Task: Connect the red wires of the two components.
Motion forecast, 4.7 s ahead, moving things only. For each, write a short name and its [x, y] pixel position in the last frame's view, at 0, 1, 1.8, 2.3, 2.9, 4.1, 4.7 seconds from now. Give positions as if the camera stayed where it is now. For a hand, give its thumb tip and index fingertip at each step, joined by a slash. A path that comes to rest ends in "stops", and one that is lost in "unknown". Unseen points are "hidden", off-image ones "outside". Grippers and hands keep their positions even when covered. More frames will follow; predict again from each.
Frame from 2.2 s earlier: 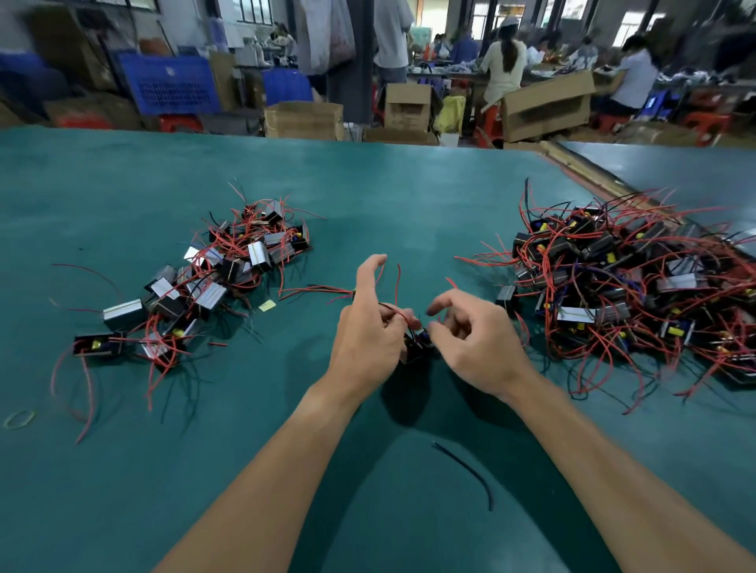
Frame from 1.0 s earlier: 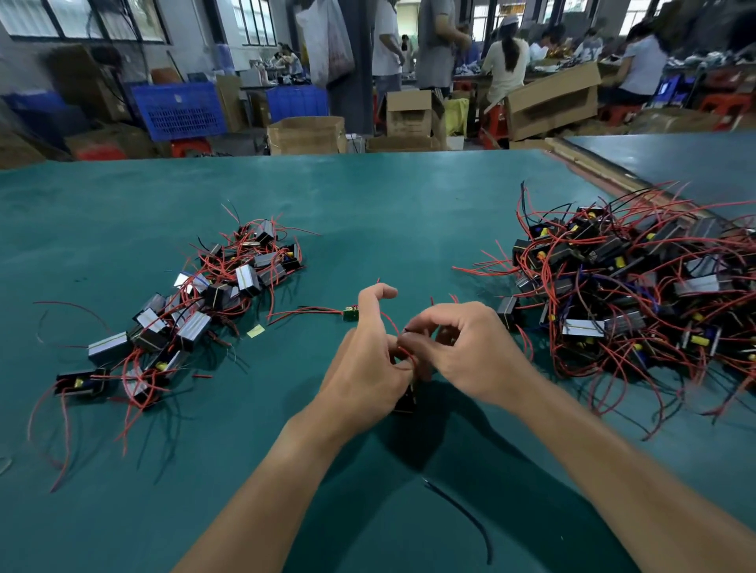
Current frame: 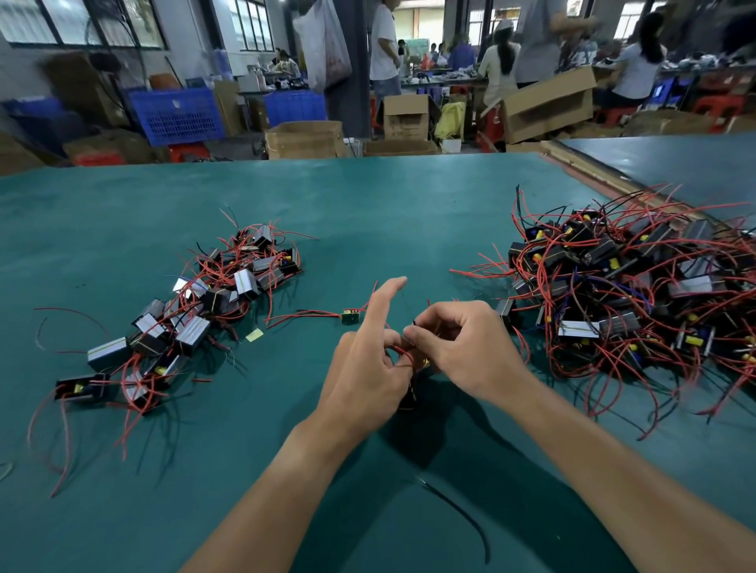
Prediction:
black and silver module with long red wires: [421, 365] [413, 363] [421, 360] [419, 358] [415, 350] [427, 354] [425, 373]
black module with yellow part and red wires: [406, 398] [383, 392] [380, 400] [382, 405] hidden hidden [389, 351]
left hand: [402, 359]/[412, 282] [387, 321]/[368, 285] [384, 328]/[388, 320] [397, 344]/[406, 350] [367, 321]/[367, 334] [412, 345]/[414, 350] [415, 347]/[419, 352]
right hand: [405, 329]/[416, 342] [408, 342]/[408, 350] [414, 338]/[411, 342] [418, 336]/[423, 340] [422, 327]/[427, 331] [417, 335]/[417, 335] [409, 336]/[412, 340]

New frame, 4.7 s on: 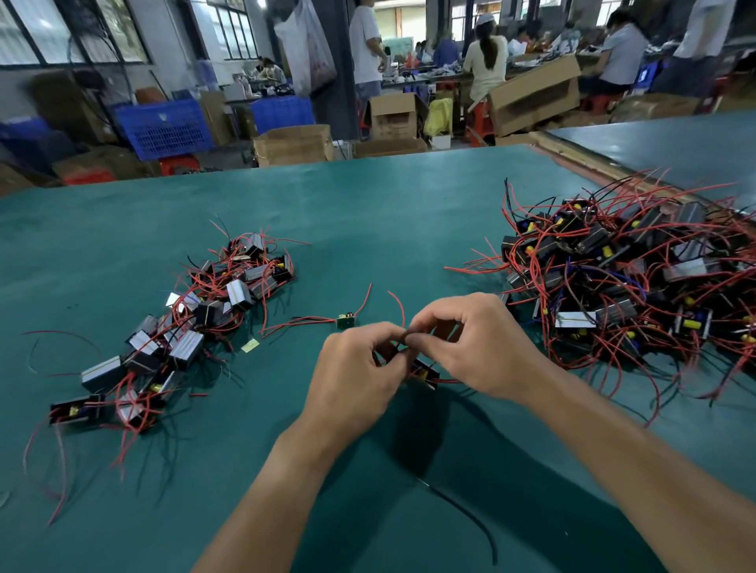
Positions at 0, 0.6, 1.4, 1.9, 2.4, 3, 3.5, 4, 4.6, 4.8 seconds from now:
black and silver module with long red wires: [423, 373] [419, 375] [408, 376] [412, 382] [408, 379] [409, 379] [410, 381] [414, 393] stops
black module with yellow part and red wires: [385, 353] [381, 369] [374, 391] hidden hidden hidden hidden [373, 401] stops
left hand: [411, 348]/[416, 353] [407, 345]/[417, 354] [399, 334]/[403, 348] [419, 351]/[419, 362] [408, 347]/[413, 354] [409, 344]/[411, 353] [408, 345]/[411, 356] [409, 350]/[411, 360] [406, 345]/[409, 358] [408, 351]/[413, 359]
right hand: [405, 337]/[408, 341] [409, 334]/[416, 348] [411, 339]/[408, 343] [411, 343]/[402, 336] [416, 344]/[405, 346] [411, 342]/[414, 350] [424, 356]/[419, 361] [409, 353]/[416, 355] [414, 342]/[411, 340] [412, 351]/[412, 349]

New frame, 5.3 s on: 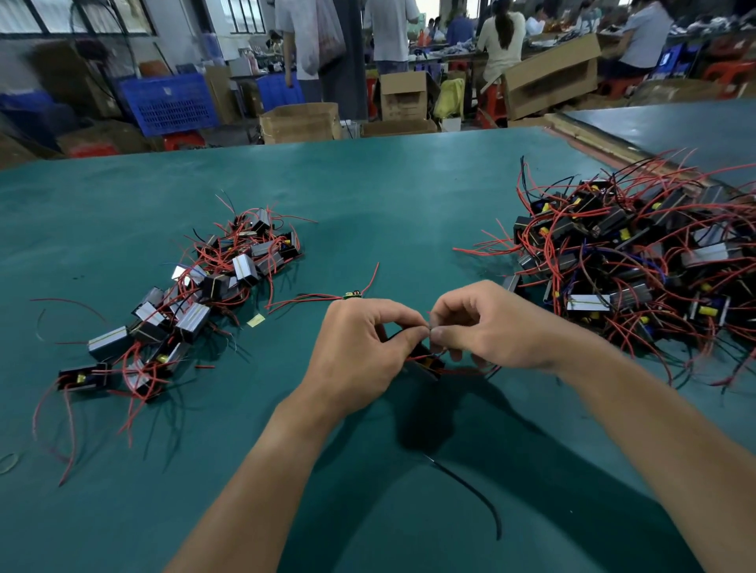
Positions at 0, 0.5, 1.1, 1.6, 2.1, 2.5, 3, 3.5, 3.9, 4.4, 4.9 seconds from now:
black and silver module with long red wires: [425, 360] [428, 362] [423, 352] [420, 351] [424, 356] [427, 369] [419, 368] [421, 369] [425, 372] [421, 377] [419, 376]
black module with yellow part and red wires: hidden hidden hidden [383, 368] [387, 378] [386, 382] [386, 386] stops
left hand: [421, 328]/[427, 332] [424, 327]/[428, 335] [414, 317]/[406, 333] [404, 301]/[402, 317] [417, 323]/[418, 327] [425, 343]/[431, 332] [416, 340]/[421, 340] [412, 336]/[425, 327] [420, 342]/[431, 337] [422, 343]/[427, 342] [419, 346]/[426, 344]
right hand: [427, 334]/[436, 345] [430, 334]/[438, 334] [450, 293]/[453, 304] [429, 324]/[434, 337] [425, 326]/[419, 330] [423, 324]/[418, 326] [429, 318]/[424, 327] [436, 335]/[432, 333] [419, 331]/[425, 328] [418, 331]/[422, 333] [425, 337]/[414, 334]

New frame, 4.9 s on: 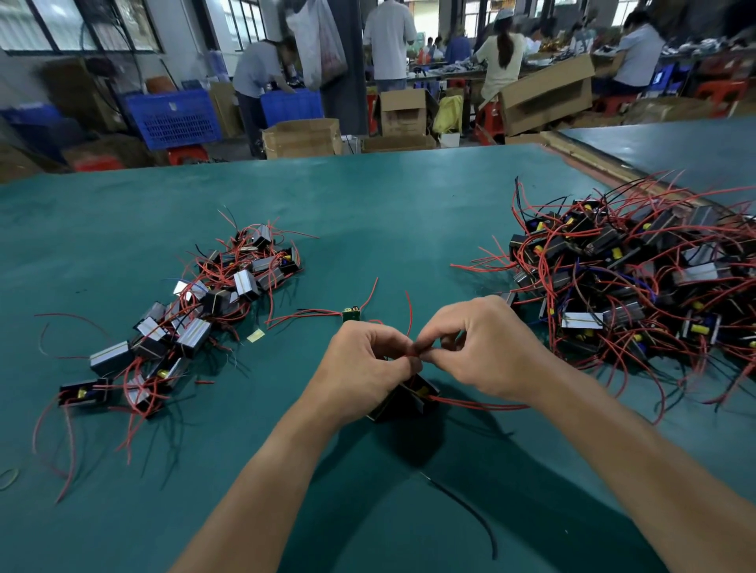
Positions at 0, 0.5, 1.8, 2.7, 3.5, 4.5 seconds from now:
right hand: [422, 354]/[411, 351] [422, 349]/[422, 334] [420, 349]/[421, 357] [417, 340]/[424, 351] [422, 342]/[424, 350] [420, 359]/[421, 365]

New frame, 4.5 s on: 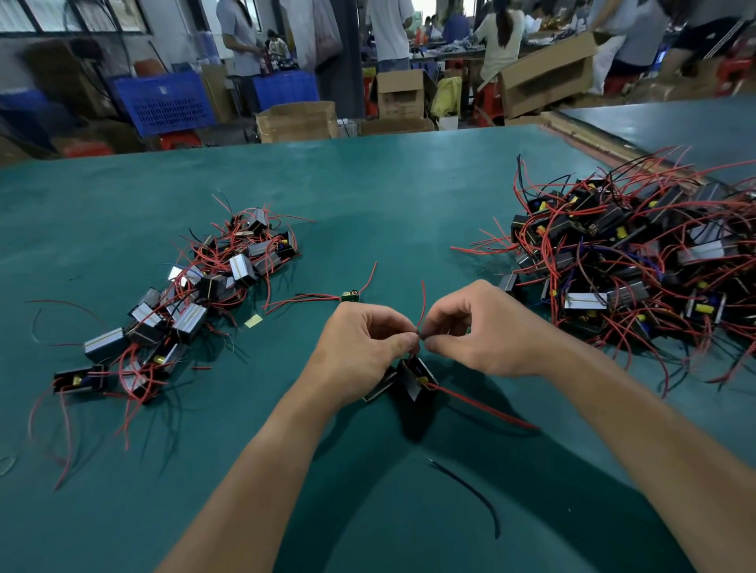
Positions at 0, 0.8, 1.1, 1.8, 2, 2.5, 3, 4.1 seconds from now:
left hand: [413, 338]/[419, 343] [419, 348]/[425, 354] [424, 349]/[426, 354] [417, 342]/[421, 341] [421, 339]/[427, 338] [414, 331]/[422, 337] stops
right hand: [421, 341]/[422, 348] [415, 348]/[431, 352] [416, 342]/[434, 349] [418, 330]/[428, 341] [420, 326]/[434, 345] [415, 318]/[421, 325] [418, 327]/[418, 332] [412, 332]/[422, 336]

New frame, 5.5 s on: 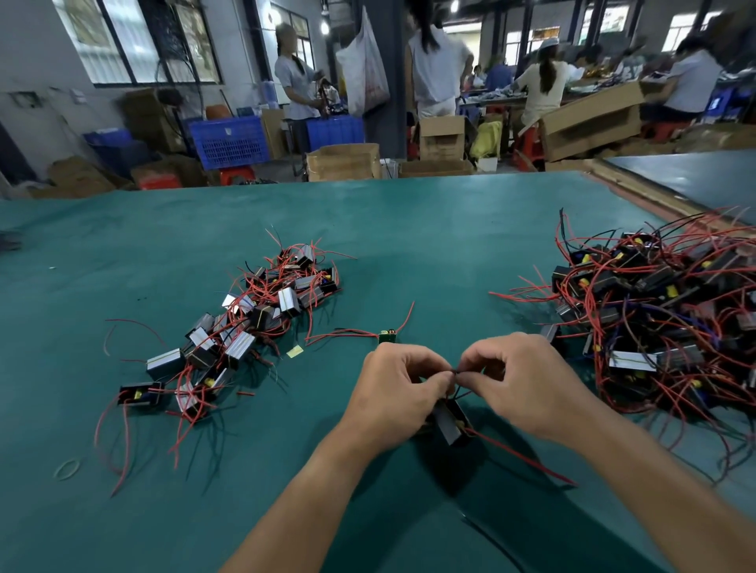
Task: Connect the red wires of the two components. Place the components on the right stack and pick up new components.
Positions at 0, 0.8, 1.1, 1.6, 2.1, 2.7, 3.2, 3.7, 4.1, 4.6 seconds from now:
black and silver module with long red wires: [451, 422] [463, 409] [630, 239] hidden hidden hidden hidden hidden hidden hidden
black module with yellow part and red wires: [423, 425] [430, 407] [623, 198] hidden hidden hidden hidden hidden hidden hidden
silver-cased module with red wires: [288, 301] [288, 301] [288, 301] [288, 301] [288, 301] hidden hidden [326, 270] [488, 346] [496, 323]
left hand: [449, 374]/[457, 384] [445, 346]/[443, 362] [411, 340]/[410, 332] [408, 357]/[412, 371] [369, 325]/[349, 314] [311, 311]/[297, 299] [292, 305]/[289, 294] [320, 288]/[315, 262] [461, 391]/[489, 329] [403, 356]/[411, 313]
right hand: [450, 377]/[460, 384] [468, 368]/[477, 394] [683, 236]/[658, 234] [611, 286]/[725, 251] [485, 358]/[474, 355] [466, 382]/[460, 385] [461, 391]/[458, 398] [461, 389]/[455, 394] [467, 357]/[468, 346] [484, 327]/[493, 322]

